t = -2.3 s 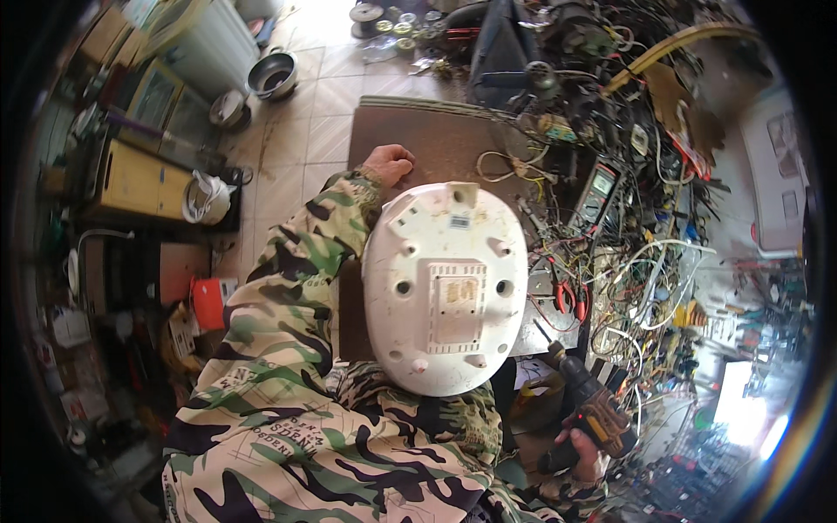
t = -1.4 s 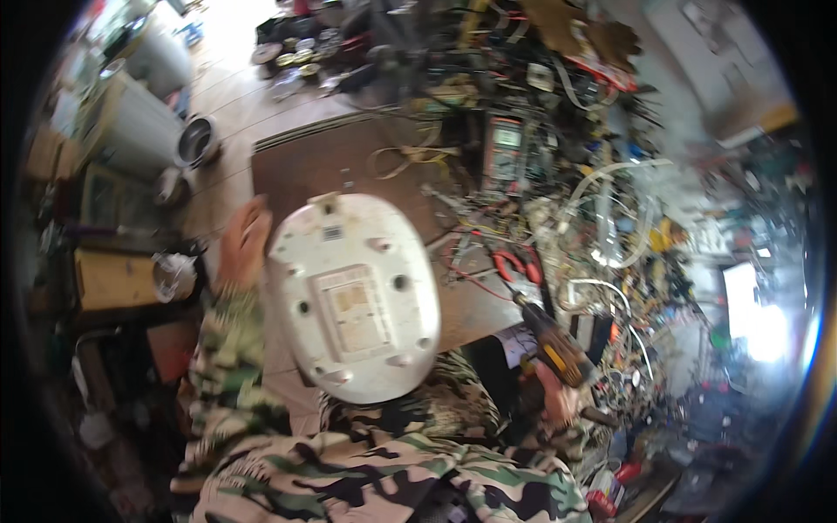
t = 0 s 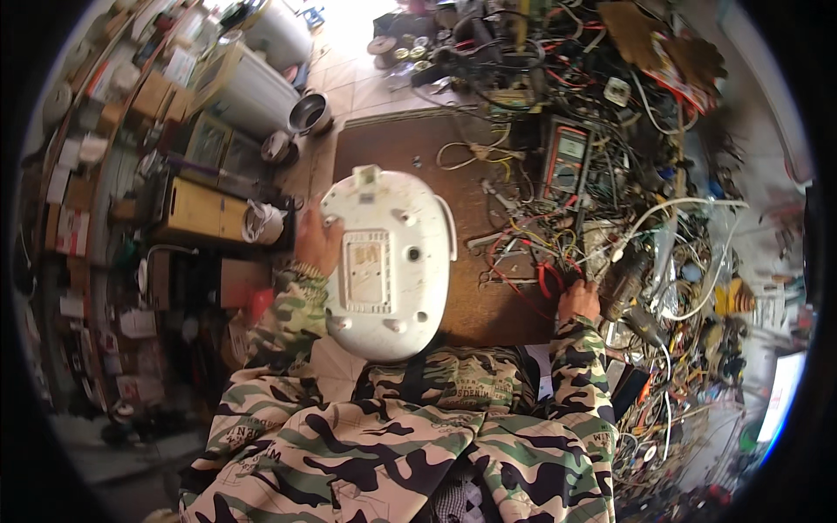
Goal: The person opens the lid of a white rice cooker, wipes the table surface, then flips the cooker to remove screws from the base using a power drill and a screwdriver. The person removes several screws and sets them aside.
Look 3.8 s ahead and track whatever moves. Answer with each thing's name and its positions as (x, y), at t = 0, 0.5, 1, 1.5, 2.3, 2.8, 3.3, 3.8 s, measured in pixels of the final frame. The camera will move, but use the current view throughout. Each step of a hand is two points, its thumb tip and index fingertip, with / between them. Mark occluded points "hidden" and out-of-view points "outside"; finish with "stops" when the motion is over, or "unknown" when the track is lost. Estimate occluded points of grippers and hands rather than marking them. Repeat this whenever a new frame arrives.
red-handled screwdriver: hidden (491, 382) (426, 340) (428, 344) (429, 336) (428, 329) stops
right hand: (571, 287)/(577, 288) (484, 371)/(488, 366) (421, 336)/(428, 336) (424, 342)/(430, 341) (430, 348)/(431, 343) (422, 338)/(432, 338) (429, 334)/(434, 331) (430, 340)/(435, 327)

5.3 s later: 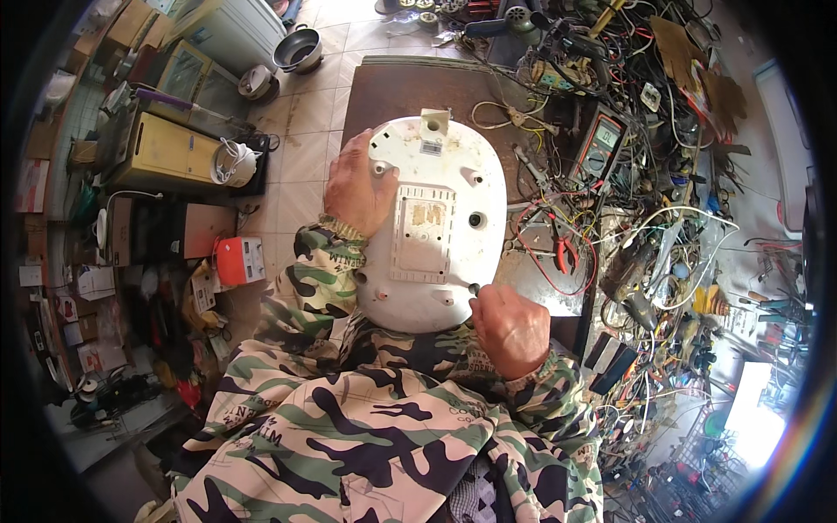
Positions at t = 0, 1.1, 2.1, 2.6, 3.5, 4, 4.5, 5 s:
left hand: (387, 173)/(366, 130) (399, 176)/(375, 131) (399, 184)/(376, 138) (401, 183)/(377, 138) (404, 184)/(378, 138) (403, 184)/(378, 138) (392, 181)/(367, 137) (386, 179)/(364, 136)
right hand: (484, 308)/(487, 305) (489, 305)/(494, 302) (494, 308)/(500, 296) (471, 307)/(483, 290) (476, 307)/(493, 304) (503, 312)/(511, 295) (473, 314)/(489, 282) (478, 302)/(493, 292)

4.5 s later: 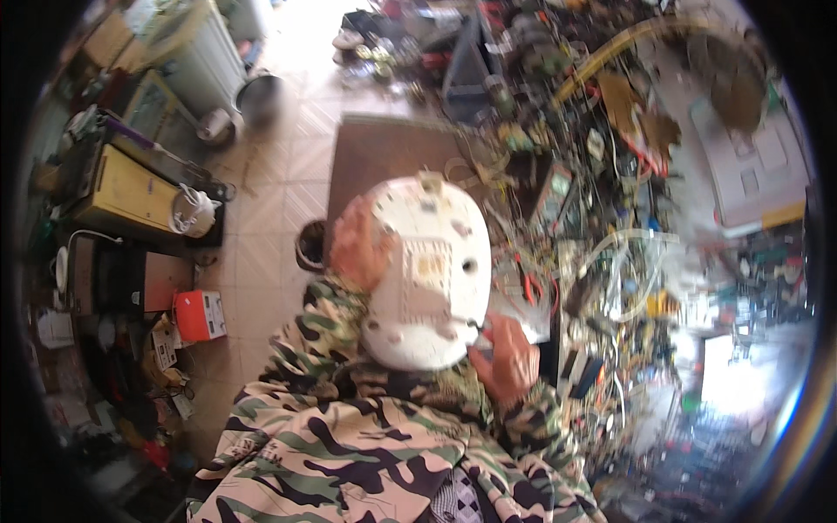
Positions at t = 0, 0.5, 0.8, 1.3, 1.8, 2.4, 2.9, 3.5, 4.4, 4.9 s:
red-handled screwdriver: (484, 335) (485, 339) (485, 336) (487, 337) (490, 336) (499, 340) (524, 356) (571, 355) (575, 357) (575, 286)
small metal screw: hidden hidden hidden hidden hidden hidden (478, 321) (490, 315) (474, 219) (464, 171)
left hand: (388, 236)/(367, 196) (385, 235)/(366, 194) (383, 233)/(364, 194) (380, 232)/(361, 193) (377, 232)/(358, 193) (377, 231)/(357, 193) (374, 231)/(358, 193) (494, 319)/(496, 309) (389, 169)/(385, 163) (396, 175)/(384, 144)
right hand: (474, 347)/(487, 318) (480, 336)/(493, 326) (476, 338)/(493, 321) (483, 349)/(497, 322) (484, 343)/(496, 320) (497, 346)/(507, 322) (516, 362)/(536, 339) (558, 356)/(579, 343) (567, 358)/(575, 351) (569, 286)/(578, 278)

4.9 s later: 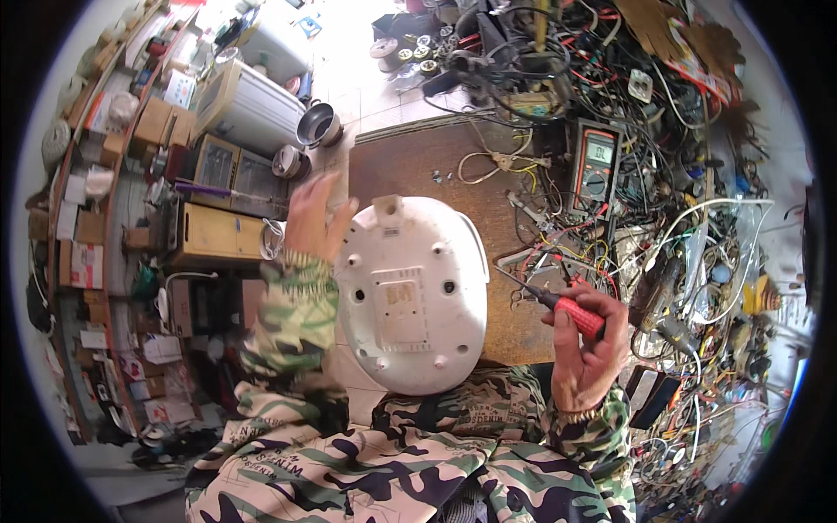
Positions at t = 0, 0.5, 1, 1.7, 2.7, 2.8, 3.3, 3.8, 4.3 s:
red-handled screwdriver: (573, 312) (400, 371) (361, 370) (371, 358) (357, 357) stops
left hand: (353, 205)/(337, 177) (367, 280)/(346, 253) (381, 272)/(357, 242) (376, 276)/(359, 242) (379, 354)/(372, 343) (379, 352)/(372, 343) (379, 353)/(368, 344) (362, 311)/(365, 290) (356, 315)/(353, 287)
right hand: (562, 313)/(582, 300) (391, 368)/(400, 351) (361, 373)/(355, 362) (370, 364)/(367, 353) (358, 366)/(354, 359) (360, 366)/(356, 358) (358, 369)/(352, 360) (359, 366)/(365, 368) (357, 367)/(358, 367)

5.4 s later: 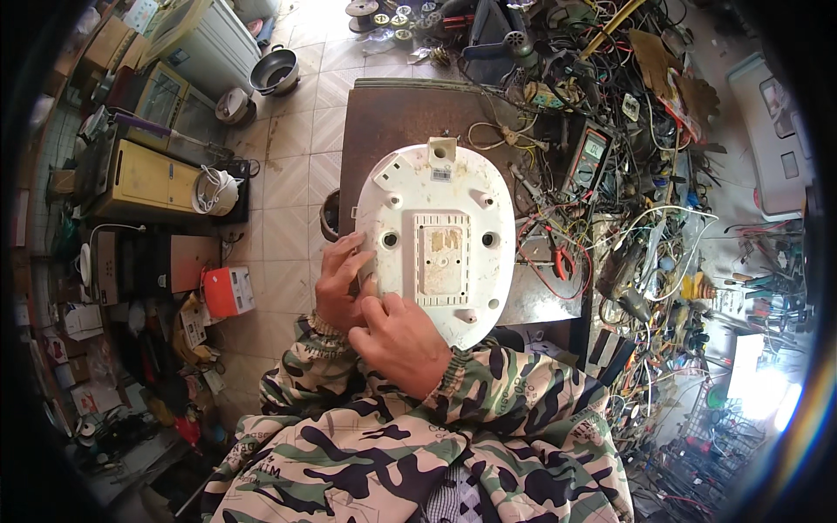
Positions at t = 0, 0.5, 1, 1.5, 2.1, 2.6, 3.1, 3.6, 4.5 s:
left hand: (368, 275)/(368, 250) (389, 320)/(384, 300) (396, 262)/(391, 238) (382, 246)/(384, 228) (361, 273)/(360, 254) (370, 293)/(364, 274) (377, 292)/(370, 270) (379, 294)/(372, 276) (379, 296)/(371, 277)
right hand: (365, 332)/(369, 321) (384, 327)/(386, 316) (392, 328)/(395, 327) (392, 333)/(392, 329) (394, 330)/(391, 317) (401, 332)/(404, 326) (383, 322)/(392, 310) (378, 325)/(381, 315) (383, 327)/(389, 316)

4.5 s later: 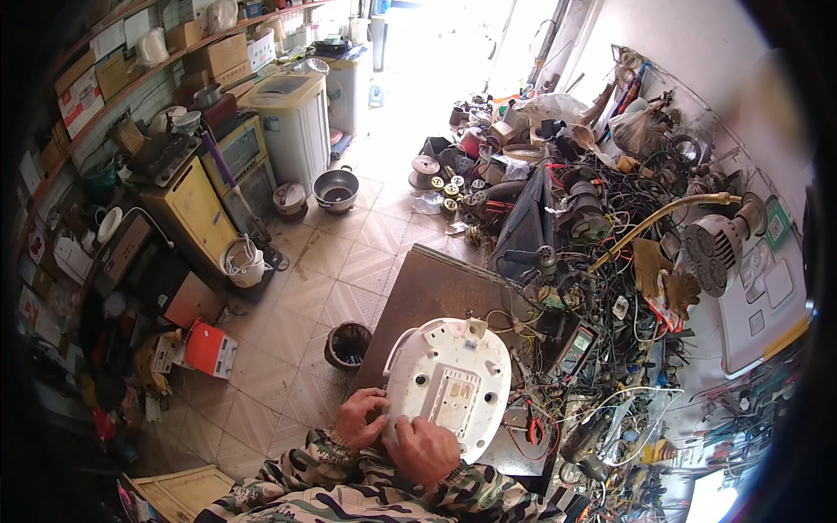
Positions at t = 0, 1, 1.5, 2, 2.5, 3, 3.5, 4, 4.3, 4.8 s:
red-handled screwdriver: hidden hidden hidden hidden hidden (411, 429) (417, 437) (430, 447) (450, 452) (536, 469)
left hand: (386, 418)/(386, 402) (387, 417)/(387, 402) (386, 416)/(387, 401) (387, 417)/(387, 403) (386, 415)/(386, 401) (389, 417)/(389, 403) (386, 415)/(388, 401) (386, 417)/(388, 402) (403, 439)/(410, 425) (483, 349)/(490, 343)
right hand: (391, 439)/(400, 432) (391, 432)/(400, 422) (387, 435)/(401, 421) (388, 428)/(398, 421) (401, 436)/(405, 423) (402, 434)/(411, 413) (419, 443)/(416, 416) (431, 452)/(430, 427) (446, 458)/(455, 431) (522, 470)/(543, 459)

